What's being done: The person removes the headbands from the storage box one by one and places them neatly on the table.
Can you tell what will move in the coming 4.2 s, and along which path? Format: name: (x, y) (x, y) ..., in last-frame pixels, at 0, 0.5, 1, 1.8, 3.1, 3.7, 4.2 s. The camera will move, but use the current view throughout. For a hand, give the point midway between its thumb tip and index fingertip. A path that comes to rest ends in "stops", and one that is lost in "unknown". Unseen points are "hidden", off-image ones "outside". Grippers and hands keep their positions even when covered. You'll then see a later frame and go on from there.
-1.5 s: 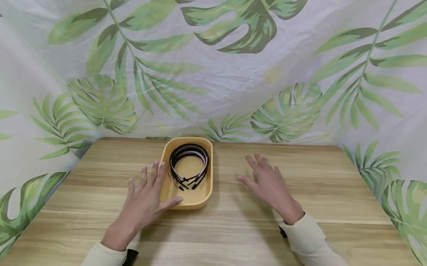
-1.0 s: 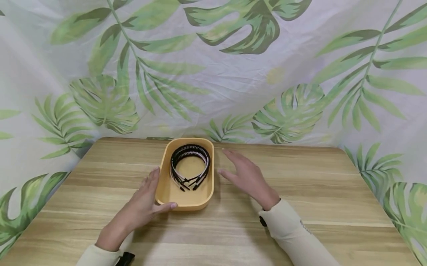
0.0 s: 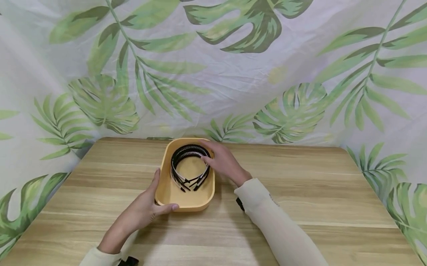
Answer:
black headband: (191, 162) (191, 162) (191, 162) (191, 162) (191, 160) (196, 153) (208, 148)
right hand: (193, 148) (192, 146) (190, 145) (191, 144) (191, 145) (200, 139) (213, 135)

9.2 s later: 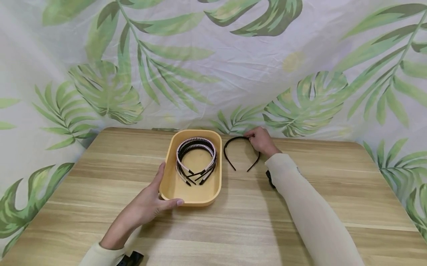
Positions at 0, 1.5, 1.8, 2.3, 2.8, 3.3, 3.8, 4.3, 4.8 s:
right hand: (239, 136) (229, 136) (224, 136) (218, 137) (212, 137) (204, 139) (198, 139) (194, 139) (192, 139)

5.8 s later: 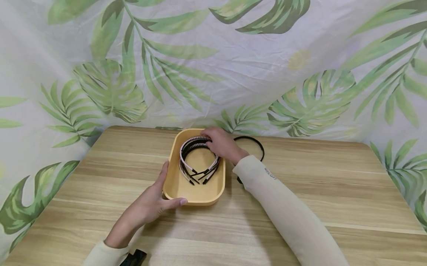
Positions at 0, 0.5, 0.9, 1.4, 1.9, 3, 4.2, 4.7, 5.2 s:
pale pink headband with black tips: (199, 154) (200, 155) (199, 155) (199, 155) (200, 153) (203, 150) (227, 144) (248, 145) (265, 148)
right hand: (196, 138) (197, 137) (197, 136) (196, 135) (195, 135) (198, 132) (224, 125) (243, 127) (260, 130)

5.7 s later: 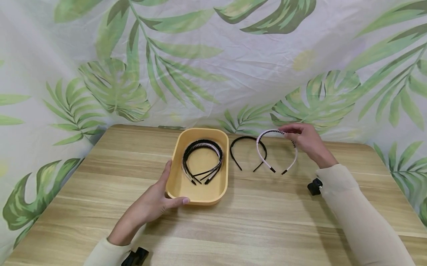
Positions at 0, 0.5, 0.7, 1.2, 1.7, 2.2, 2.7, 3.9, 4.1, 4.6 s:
pale pink headband with black tips: (277, 150) (284, 152) (286, 153) (288, 153) (290, 154) (289, 155) stops
right hand: (272, 132) (279, 134) (281, 135) (284, 136) (286, 137) (284, 139) (283, 140) stops

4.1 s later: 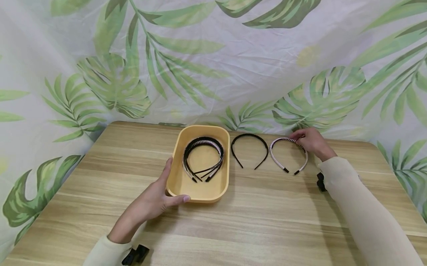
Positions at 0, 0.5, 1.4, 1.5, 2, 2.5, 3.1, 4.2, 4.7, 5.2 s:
right hand: (285, 140) (284, 140) (283, 139) (284, 138) (282, 135) (277, 134) (265, 134) (225, 139) (214, 140) (207, 140)

